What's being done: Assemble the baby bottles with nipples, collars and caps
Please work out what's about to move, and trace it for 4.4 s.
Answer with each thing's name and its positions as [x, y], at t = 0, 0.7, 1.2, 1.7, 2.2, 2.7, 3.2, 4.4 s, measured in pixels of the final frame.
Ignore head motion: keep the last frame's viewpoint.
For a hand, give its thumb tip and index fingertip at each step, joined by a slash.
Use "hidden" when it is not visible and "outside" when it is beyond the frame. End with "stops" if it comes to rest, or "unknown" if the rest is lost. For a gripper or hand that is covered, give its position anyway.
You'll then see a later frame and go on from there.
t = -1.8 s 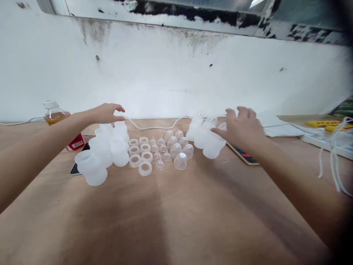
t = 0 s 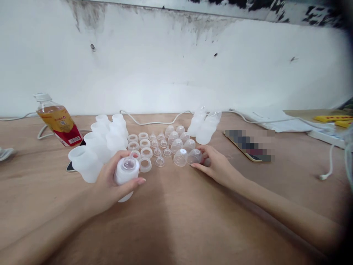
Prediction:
frosted baby bottle body: [125, 183] [145, 190] [144, 190] [141, 189] [138, 182] [111, 162] [108, 164] [108, 164]
translucent collar ring: [128, 169] [160, 185] [159, 186] [157, 186] [158, 173] [159, 188] [156, 187] [132, 165]
clear silicone nipple: [130, 163] [167, 181] [167, 182] [166, 176] [166, 169] [161, 187] [158, 184] [166, 158]
left hand: [143, 179]/[137, 159] [143, 196]/[149, 181] [139, 196]/[148, 180] [140, 195]/[147, 176] [144, 195]/[147, 173] [119, 169]/[115, 149] [126, 172]/[128, 149] [130, 173]/[138, 166]
right hand: [194, 162]/[196, 151] [151, 185]/[156, 184] [153, 184]/[153, 174] [159, 186]/[148, 175] [167, 174]/[159, 171] [162, 196]/[162, 184] [156, 185]/[161, 183] [168, 164]/[166, 157]

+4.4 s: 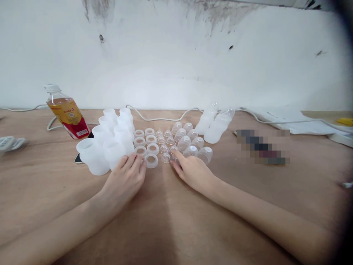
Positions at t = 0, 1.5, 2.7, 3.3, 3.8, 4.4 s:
frosted baby bottle body: [215, 130] [215, 130] [152, 162] [145, 172] [147, 178] [163, 181]
clear dome cap: [227, 115] [227, 115] [191, 152] [217, 171] [211, 166] [211, 166]
translucent collar ring: hidden hidden hidden [152, 167] [155, 173] [171, 173]
clear silicone nipple: hidden hidden hidden [155, 162] [158, 169] hidden
left hand: [137, 168]/[144, 162] [136, 173]/[148, 162] [186, 165]/[181, 146] [166, 169]/[158, 158] [167, 179]/[161, 163] [167, 185]/[167, 161]
right hand: [175, 161]/[173, 154] [167, 170]/[165, 167] [176, 155]/[179, 149] [212, 176]/[219, 164] [205, 163]/[213, 144] [165, 176]/[168, 171]

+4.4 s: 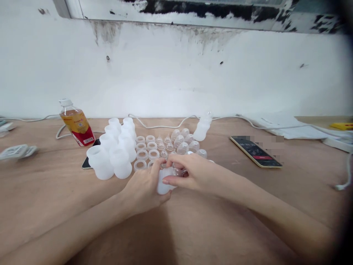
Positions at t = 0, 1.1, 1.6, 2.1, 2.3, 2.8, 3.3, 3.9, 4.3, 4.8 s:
frosted baby bottle body: [163, 184] [161, 180] [162, 181] [113, 181] [92, 181] [97, 173] stops
translucent collar ring: [170, 176] [170, 174] [174, 175] [176, 187] [173, 189] [173, 189] [165, 187] [157, 187] [156, 178] [156, 176]
clear silicone nipple: hidden hidden hidden [178, 186] [174, 189] [174, 188] [168, 185] [175, 175] [171, 174] [169, 174]
right hand: [165, 178]/[168, 174] [168, 171]/[169, 169] [174, 179]/[164, 173] [178, 195]/[170, 180] [172, 197]/[167, 185] [173, 189]/[169, 183] [165, 184]/[166, 184] [171, 177]/[171, 173] [169, 177]/[170, 170] [183, 149]/[187, 143]

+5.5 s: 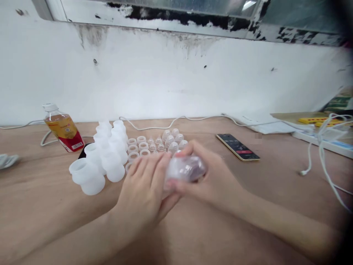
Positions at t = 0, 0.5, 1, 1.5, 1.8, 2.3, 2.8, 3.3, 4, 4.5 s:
frosted baby bottle body: [160, 177] [135, 198] [133, 200] [150, 195] [148, 197] [133, 193] [108, 202] [111, 187] [110, 178] [110, 180]
clear dome cap: [191, 168] [196, 174] [184, 173] [181, 171] stops
translucent collar ring: [174, 172] [143, 191] [142, 192] [156, 185] [155, 190] [159, 185] [155, 204] [156, 199] stops
clear silicone nipple: hidden [148, 186] [147, 187] [163, 182] [166, 186] [161, 196] [158, 204] [159, 198] stops
left hand: [174, 190]/[171, 162] [154, 199]/[149, 189] [150, 200]/[146, 188] [152, 197]/[156, 168] [152, 203]/[155, 170] [142, 201]/[141, 176] [108, 237]/[110, 214] [122, 214]/[125, 201] [121, 202]/[122, 194] [162, 204]/[161, 186]
right hand: [172, 176]/[183, 157] [189, 186]/[188, 165] [180, 177]/[180, 160] [149, 192]/[149, 184] [153, 199]/[152, 179] [164, 197]/[150, 191] [161, 213]/[148, 204] [160, 212]/[148, 196] [160, 209]/[149, 194] [159, 192]/[160, 192]

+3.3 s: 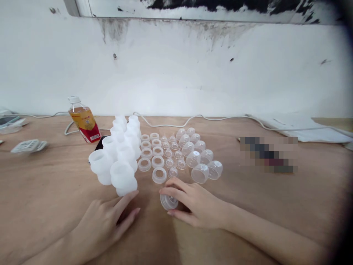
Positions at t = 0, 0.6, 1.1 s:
frosted baby bottle body: [124, 180] [124, 171] [124, 172]
left hand: [134, 208]/[137, 195] [133, 196]/[134, 188] [175, 205]/[175, 185]
right hand: [172, 212]/[161, 194] [173, 210]/[162, 192] [172, 192]/[172, 192]

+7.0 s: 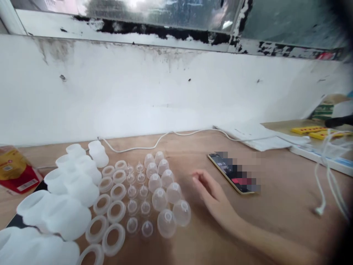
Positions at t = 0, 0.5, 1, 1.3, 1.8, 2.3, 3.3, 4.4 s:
translucent collar ring: [90, 257] [90, 257] [90, 257] [89, 258] [86, 260] outside hidden hidden
clear silicone nipple: [147, 229] [147, 229] [147, 229] [145, 224] [148, 220] [150, 217] stops
right hand: [194, 176]/[190, 174] [193, 191]/[185, 180] [166, 257]/[153, 246] [140, 264]/[132, 255] [138, 257]/[130, 237] [141, 260]/[131, 236] [160, 165]/[155, 152] [170, 152]/[167, 145]

